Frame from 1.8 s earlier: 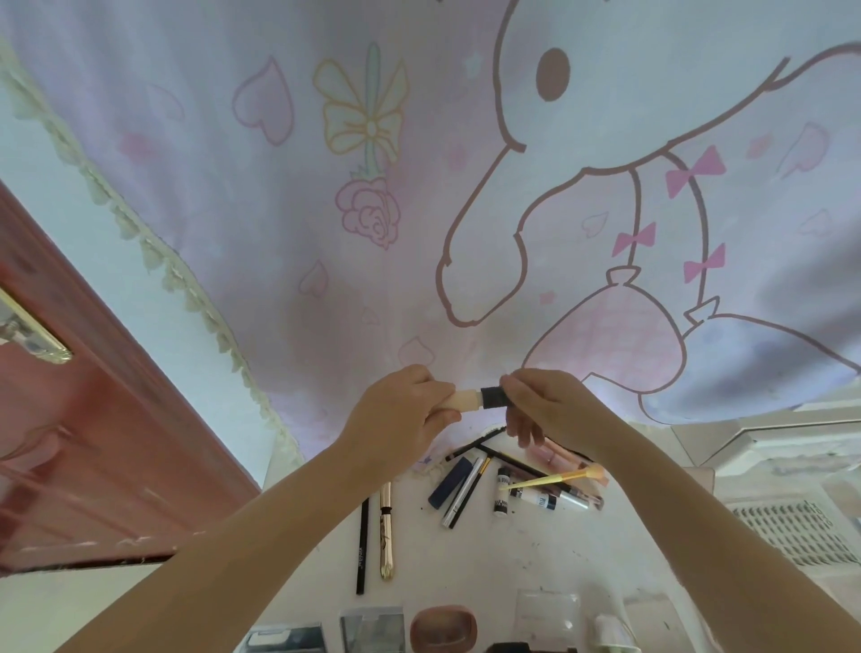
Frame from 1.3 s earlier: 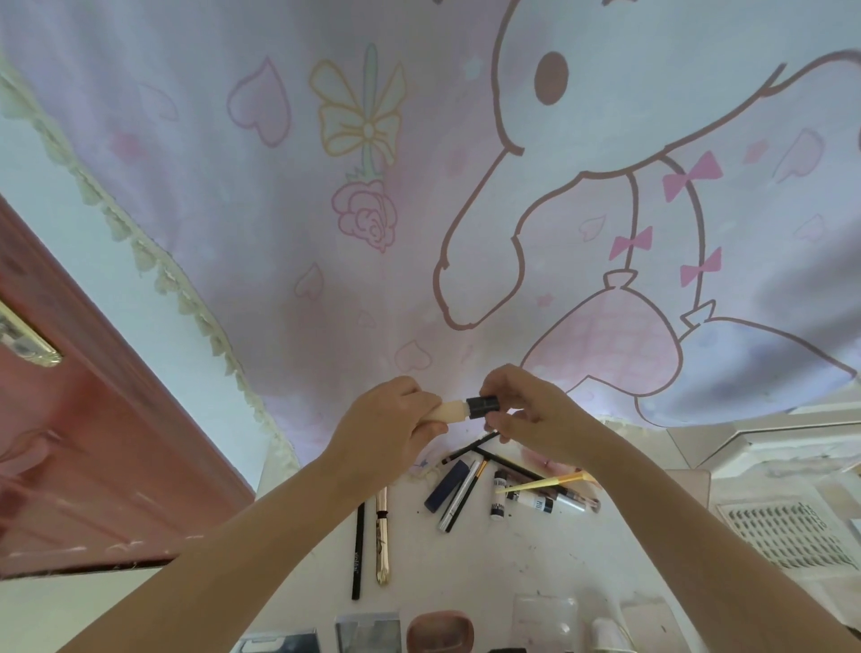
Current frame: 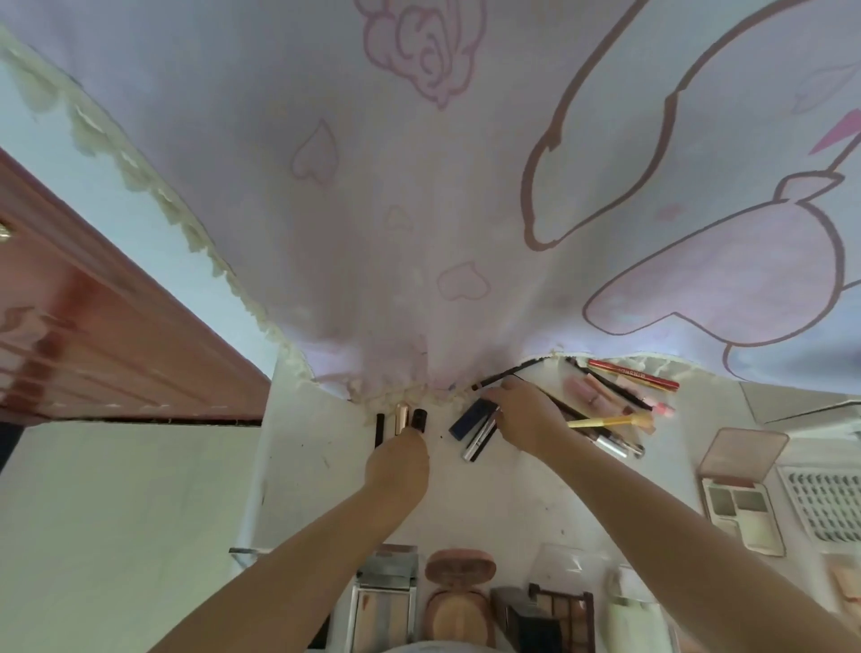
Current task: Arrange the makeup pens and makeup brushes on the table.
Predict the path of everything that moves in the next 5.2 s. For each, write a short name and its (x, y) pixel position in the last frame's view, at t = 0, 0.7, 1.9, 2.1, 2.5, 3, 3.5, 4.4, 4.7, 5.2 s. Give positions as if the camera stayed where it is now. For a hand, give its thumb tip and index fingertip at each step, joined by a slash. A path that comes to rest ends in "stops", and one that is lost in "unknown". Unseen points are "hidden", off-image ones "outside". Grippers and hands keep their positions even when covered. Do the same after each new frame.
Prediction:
beige concealer bottle with black cap: (417, 428) hidden (417, 485) (417, 485) (417, 485) (418, 432) (562, 431) (702, 485) (710, 488) (696, 488)
navy blue makeup stick: (471, 417) (466, 414) (484, 428) (468, 418) (422, 414) (329, 465) (443, 439) hidden hidden (640, 474)
left hand: (416, 446)/(411, 429) (457, 429)/(446, 395) (460, 442)/(477, 426) (450, 432)/(471, 420) (423, 422)/(419, 417) (328, 462)/(318, 459) (442, 437)/(426, 434) (641, 476)/(639, 463) (650, 473)/(644, 458) (640, 479)/(628, 447)
right hand: (494, 405)/(478, 387) (478, 411)/(465, 395) (507, 437)/(493, 395) (502, 420)/(486, 388) (481, 416)/(459, 388) (415, 449)/(425, 443) (542, 441)/(537, 422) (688, 495)/(673, 488) (697, 504)/(682, 491) (766, 506)/(742, 471)

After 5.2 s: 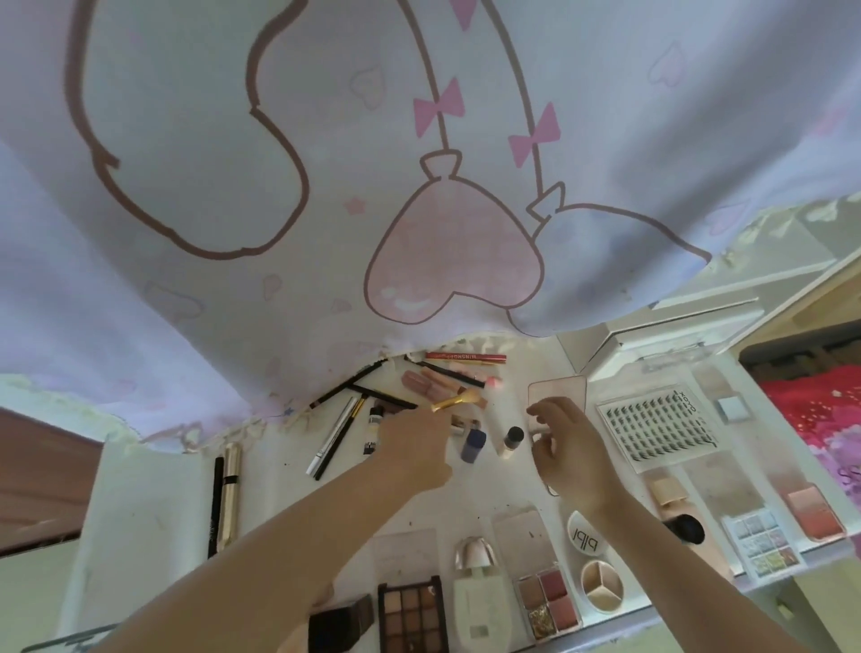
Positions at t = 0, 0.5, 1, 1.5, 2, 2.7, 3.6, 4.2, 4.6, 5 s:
yellow-handled fluffy makeup brush: (447, 403) (447, 403) (301, 440) (261, 490) stops
slim silver makeup pen: (332, 435) (332, 435) (332, 435) (332, 435) (297, 426) (170, 314) (100, 329) (70, 351) (82, 372) (111, 371)
left hand: (449, 448)/(440, 422) (301, 464)/(292, 452) (217, 492)/(214, 486) (225, 491)/(224, 471) (274, 440)/(267, 412) (181, 317)/(169, 325) (140, 318)/(139, 344) (121, 336)/(137, 354) (142, 351)/(158, 364) (145, 351)/(155, 374)
right hand: (551, 440)/(528, 415) (426, 395)/(407, 385) (322, 431)/(301, 431) (345, 425)/(330, 415) (299, 410)/(297, 406) (187, 257)/(222, 298) (183, 313)/(133, 284) (176, 328)/(126, 327) (194, 352)/(141, 335) (182, 363)/(163, 319)

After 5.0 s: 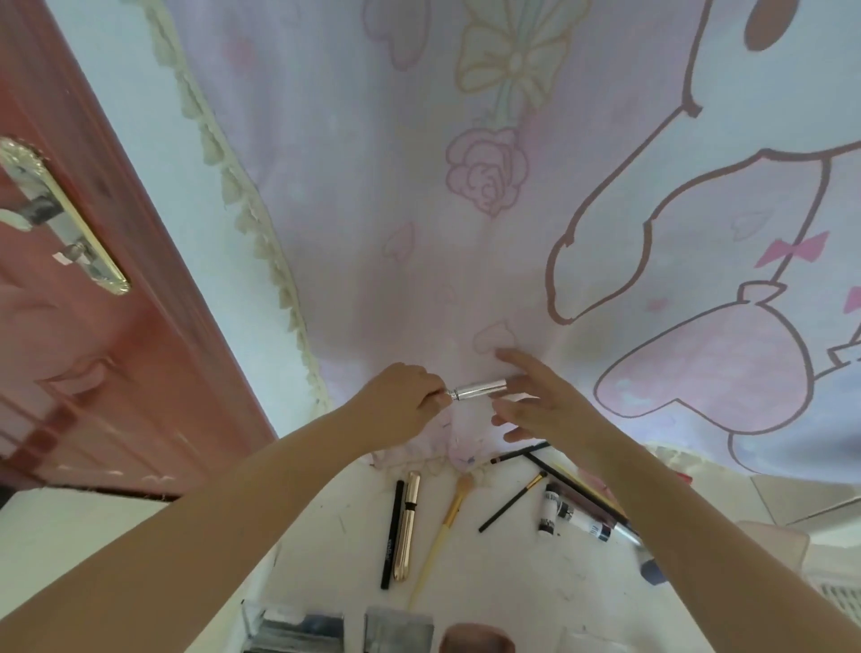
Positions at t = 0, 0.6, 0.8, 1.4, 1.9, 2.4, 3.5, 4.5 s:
slim silver makeup pen: (461, 392) (368, 517) (372, 518) (379, 520) (375, 547) stops
pale makeup stick with black ends: (549, 509) (549, 509) (549, 509) (536, 512) (543, 477) (450, 577) (450, 577) (445, 474)
left hand: (448, 379)/(437, 398) (372, 524)/(355, 536) (379, 521)/(355, 539) (373, 513)/(362, 507) (458, 505)/(460, 477) (457, 522)/(455, 493) (337, 605)/(337, 595) (470, 454)/(470, 424)
right hand: (490, 399)/(483, 358) (502, 566)/(495, 535) (508, 545)/(506, 529) (527, 529)/(545, 526) (537, 504)/(532, 484) (559, 516)/(565, 519) (485, 595)/(482, 534) (537, 460)/(534, 457)

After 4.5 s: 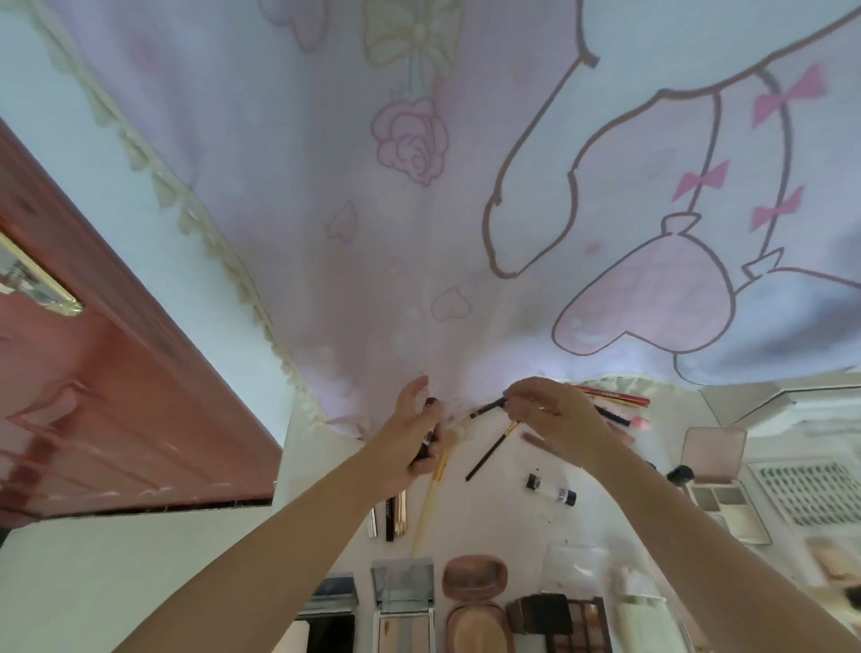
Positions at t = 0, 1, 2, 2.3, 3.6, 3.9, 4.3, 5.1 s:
pale makeup stick with black ends: (425, 429) (528, 335) outside outside outside outside outside outside
left hand: (443, 408)/(441, 381) (511, 336)/(518, 327) unknown
right hand: (504, 403)/(499, 400) (552, 311)/(550, 344) unknown

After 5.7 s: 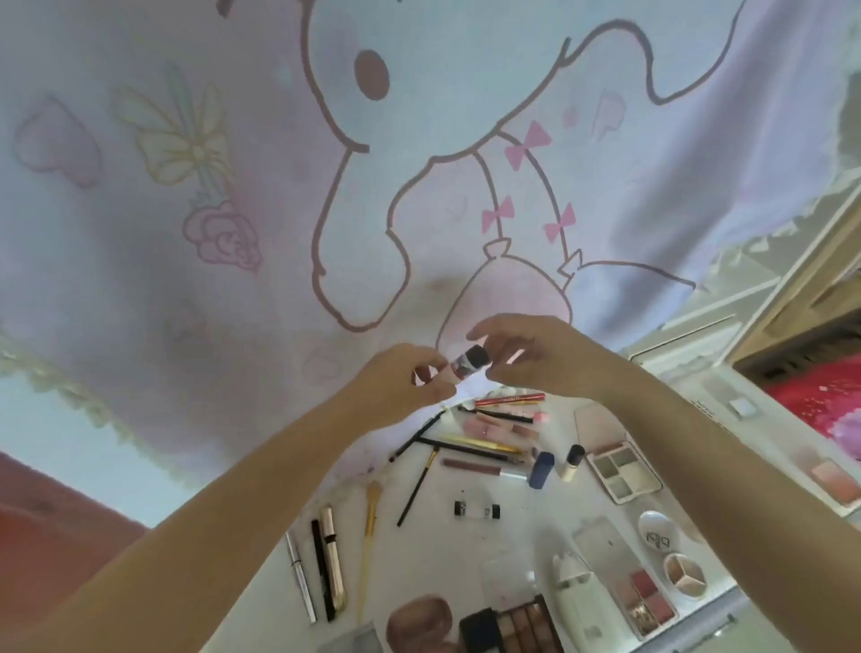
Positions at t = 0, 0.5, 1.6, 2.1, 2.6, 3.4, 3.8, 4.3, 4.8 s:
pale makeup stick with black ends: (453, 369) (530, 505) (556, 499) stops
pale makeup stick with black ends: (476, 510) (476, 510) (476, 510) (499, 457) (497, 437) (450, 360) (463, 377) (468, 374) (460, 380)
left hand: (457, 383)/(454, 386) (536, 516)/(537, 519) (461, 518)/(474, 497) (486, 459)/(489, 446) (485, 430)/(482, 436) (463, 369)/(448, 391) (470, 382)/(448, 396) (468, 376)/(448, 402) (458, 378)/(448, 397)
right hand: (484, 370)/(461, 346) (576, 542)/(583, 518) (570, 520)/(572, 498) (566, 476)/(567, 482) (505, 389)/(537, 442) (480, 352)/(459, 358) (468, 347)/(495, 377) (491, 374)/(481, 365) (487, 404)/(468, 342)

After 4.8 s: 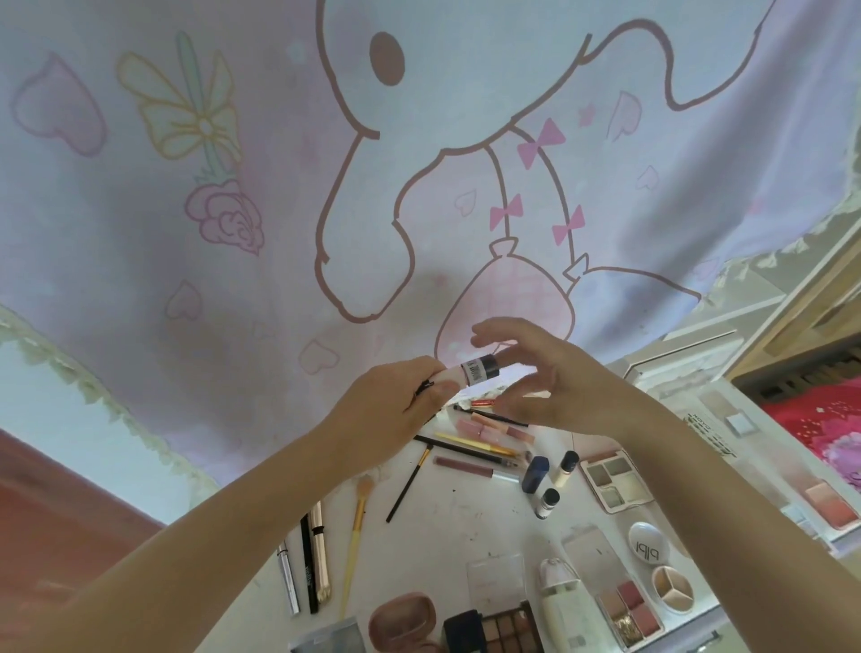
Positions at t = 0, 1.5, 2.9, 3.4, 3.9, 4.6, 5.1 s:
pale makeup stick with black ends: (457, 376) (580, 489) (572, 498) stops
brown lip gloss with silver cap: (476, 470) (476, 470) (458, 462) (434, 445) (387, 411) (398, 318) (387, 300)
left hand: (455, 374)/(444, 393) (461, 531)/(458, 478) (378, 541)/(376, 497) (380, 506)/(373, 458) (377, 406)/(355, 443) (371, 327)/(362, 359) (365, 311)/(361, 321)
right hand: (484, 402)/(468, 338) (573, 488)/(580, 491) (472, 476)/(468, 466) (392, 453)/(413, 450) (398, 358)/(391, 365) (413, 292)/(413, 309) (410, 292)/(388, 260)

